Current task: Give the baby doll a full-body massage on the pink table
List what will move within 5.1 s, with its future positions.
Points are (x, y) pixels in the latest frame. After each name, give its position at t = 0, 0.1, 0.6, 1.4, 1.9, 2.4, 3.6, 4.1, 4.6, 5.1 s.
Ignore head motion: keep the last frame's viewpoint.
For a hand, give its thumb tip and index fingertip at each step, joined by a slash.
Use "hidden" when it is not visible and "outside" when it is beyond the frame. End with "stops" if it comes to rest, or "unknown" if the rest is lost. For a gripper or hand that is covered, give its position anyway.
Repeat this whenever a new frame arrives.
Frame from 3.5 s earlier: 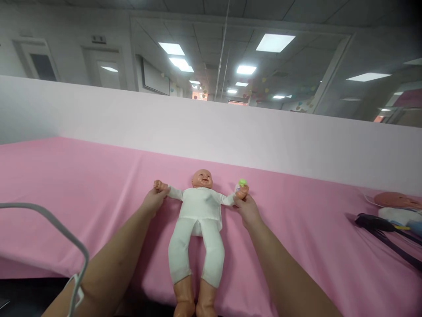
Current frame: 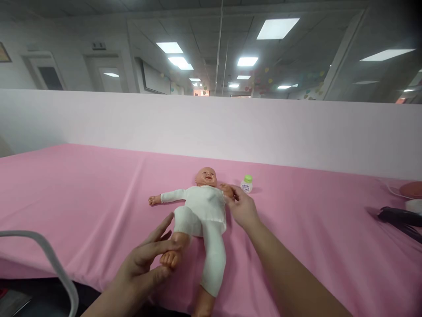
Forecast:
left hand: (171, 265)/(180, 245) (160, 291)/(171, 266) outside/(166, 288) (189, 243)/(195, 229) (179, 250)/(186, 232) (163, 307)/(175, 287) (198, 244)/(204, 231) (164, 289)/(177, 267) (158, 299)/(169, 279) (184, 258)/(197, 244)
right hand: (226, 196)/(225, 187) (240, 190)/(243, 186) (248, 200)/(249, 196) (208, 206)/(205, 196) (223, 196)/(224, 190) (244, 196)/(247, 195) (210, 207)/(207, 194) (240, 189)/(243, 187) (248, 197)/(250, 197) (220, 198)/(221, 186)

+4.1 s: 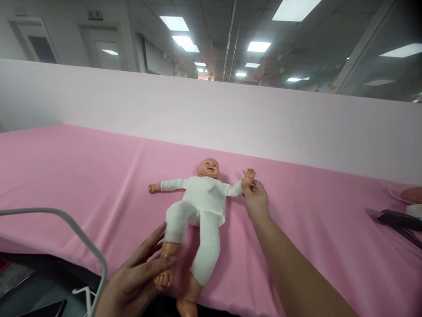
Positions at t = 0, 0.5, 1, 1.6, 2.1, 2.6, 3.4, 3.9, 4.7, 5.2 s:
left hand: (162, 278)/(175, 258) (155, 286)/(166, 269) (183, 249)/(197, 235) (190, 235)/(200, 222) (163, 290)/(174, 266) (169, 279)/(183, 257) (195, 242)/(203, 230) (151, 293)/(164, 268) (180, 247)/(189, 232) (198, 237)/(208, 226)
right hand: (243, 182)/(245, 180) (249, 190)/(251, 191) (221, 190)/(224, 178) (214, 194)/(212, 183) unknown

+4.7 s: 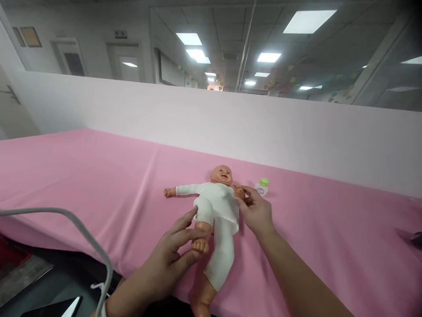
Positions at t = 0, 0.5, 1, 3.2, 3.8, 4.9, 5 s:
left hand: (201, 251)/(209, 236) (218, 241)/(228, 232) (177, 280)/(188, 261) (173, 308)/(183, 284) (178, 315)/(185, 292) (179, 196)/(170, 194) (180, 195)/(171, 192)
right hand: (238, 198)/(241, 188) (232, 202)/(228, 195) unknown

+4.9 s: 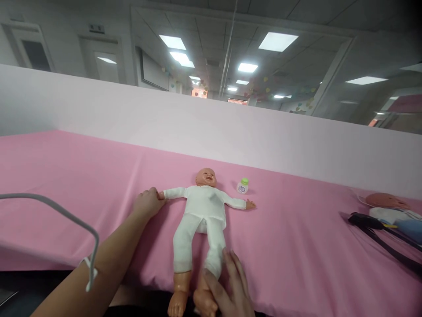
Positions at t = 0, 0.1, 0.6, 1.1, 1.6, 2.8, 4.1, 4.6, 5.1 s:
left hand: (168, 200)/(158, 199) (169, 199)/(159, 197) (171, 183)/(169, 185) (203, 195)/(204, 193) (194, 190)/(195, 187) (180, 180)/(180, 179) (179, 182)/(179, 184) (163, 186)/(163, 188) (181, 184)/(180, 183)
right hand: (204, 298)/(207, 272) (211, 297)/(213, 272) (227, 302)/(232, 260) (226, 228)/(224, 213) (220, 226)/(220, 211) unknown

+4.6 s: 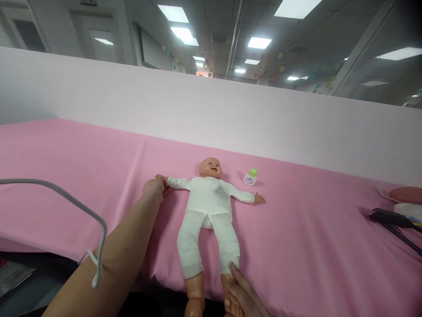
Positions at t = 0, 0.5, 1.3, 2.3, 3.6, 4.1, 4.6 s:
left hand: (163, 176)/(163, 178) (181, 175)/(180, 173) (202, 192)/(205, 186) (169, 173)/(171, 175) (195, 181)/(195, 178) (167, 173)/(168, 176) (186, 176)/(186, 175)

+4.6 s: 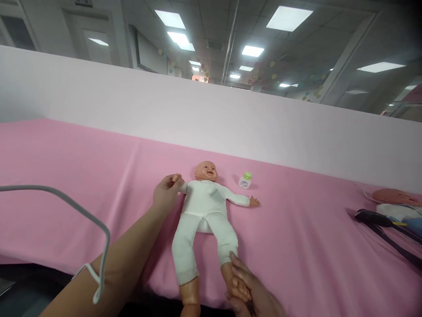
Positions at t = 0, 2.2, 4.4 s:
left hand: (182, 180)/(181, 180) (179, 180)/(178, 179) (194, 191)/(196, 189)
right hand: (234, 293)/(234, 264) (226, 284)/(222, 256) (214, 241)/(214, 218)

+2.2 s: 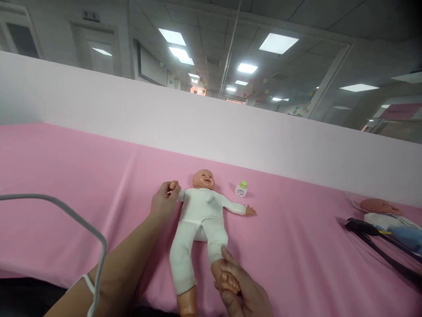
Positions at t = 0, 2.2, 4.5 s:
left hand: (178, 188)/(177, 187) (193, 199)/(194, 197) (188, 190)/(189, 187)
right hand: (224, 293)/(220, 265) (212, 249)/(213, 226) unknown

